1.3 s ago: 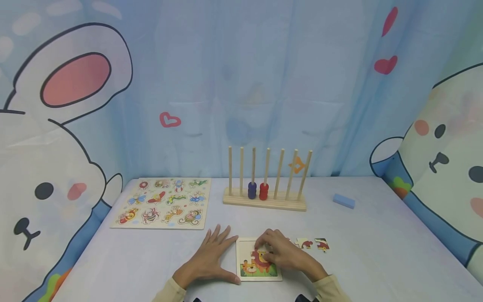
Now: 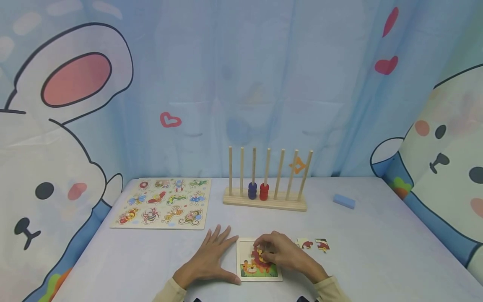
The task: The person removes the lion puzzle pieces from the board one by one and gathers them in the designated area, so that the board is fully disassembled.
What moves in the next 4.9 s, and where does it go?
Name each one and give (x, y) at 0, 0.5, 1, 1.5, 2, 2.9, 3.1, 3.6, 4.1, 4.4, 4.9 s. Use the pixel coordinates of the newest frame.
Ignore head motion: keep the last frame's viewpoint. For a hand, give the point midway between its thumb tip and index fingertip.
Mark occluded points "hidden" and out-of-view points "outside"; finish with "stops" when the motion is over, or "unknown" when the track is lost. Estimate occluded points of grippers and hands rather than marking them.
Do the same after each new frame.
red-brown lion mane puzzle piece: (258, 255) (259, 254) (266, 255) (279, 253) (294, 253) (313, 257) (314, 259) (311, 259) (311, 260) (311, 261) hidden
right hand: (270, 249) (272, 246) (279, 245) (290, 244) (305, 242) (324, 247) (323, 249) (321, 250) (320, 248) (310, 240) (281, 244)

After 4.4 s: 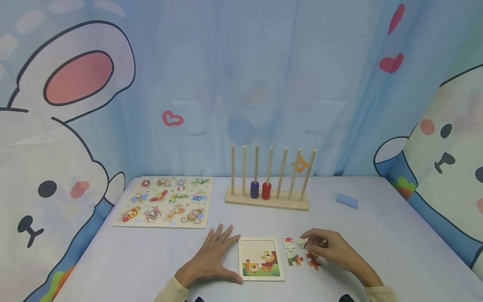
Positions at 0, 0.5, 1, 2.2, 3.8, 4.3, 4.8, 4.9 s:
lion face puzzle piece: (269, 257) (269, 257) (269, 257) (268, 257) (271, 251) (272, 252) (281, 249) (283, 249)
right hand: (313, 240) (283, 243) (278, 253) (280, 255) (284, 248) (286, 247) (293, 245) (294, 245)

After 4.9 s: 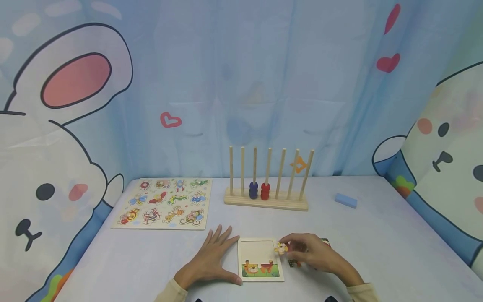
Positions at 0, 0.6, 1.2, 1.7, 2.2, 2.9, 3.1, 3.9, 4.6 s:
lion face puzzle piece: (282, 249) (295, 250) (311, 251) (328, 259) (331, 262) stops
right hand: (293, 245) (304, 245) (321, 247) (339, 254) (343, 257) (343, 256) (343, 255) (303, 240) (265, 257)

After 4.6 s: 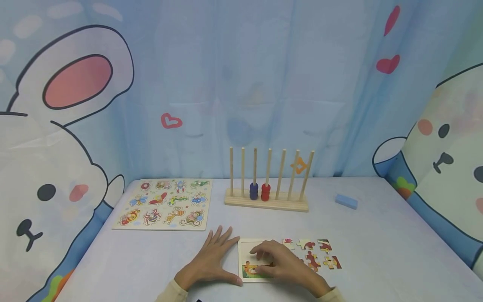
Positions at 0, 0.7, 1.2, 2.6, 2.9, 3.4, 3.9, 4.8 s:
lion cub corner puzzle piece: (250, 269) (249, 269) (249, 269) (248, 267) (248, 267) (250, 265) (257, 264) (272, 272)
right hand: (265, 258) (262, 266) (263, 264) (261, 264) (260, 263) (261, 260) (269, 258) (284, 267)

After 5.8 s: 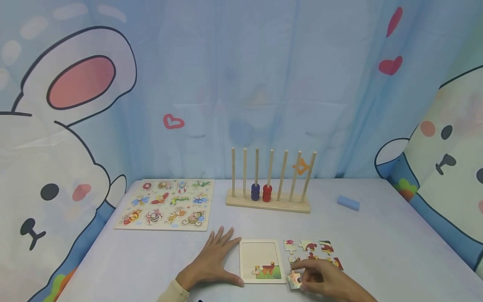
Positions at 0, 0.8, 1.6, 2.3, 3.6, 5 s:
right hand: (305, 273) (312, 276) (311, 275) (302, 262) (277, 268) (281, 268)

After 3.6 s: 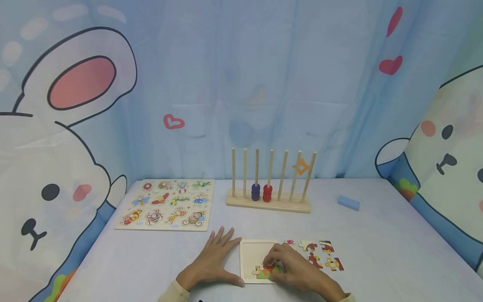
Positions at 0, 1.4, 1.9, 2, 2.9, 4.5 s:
grass and lion body puzzle piece: (263, 272) (263, 272) (263, 271) (263, 271) (263, 272) (291, 269)
right hand: (277, 268) (281, 268) (281, 266) (281, 266) (275, 270) (305, 264)

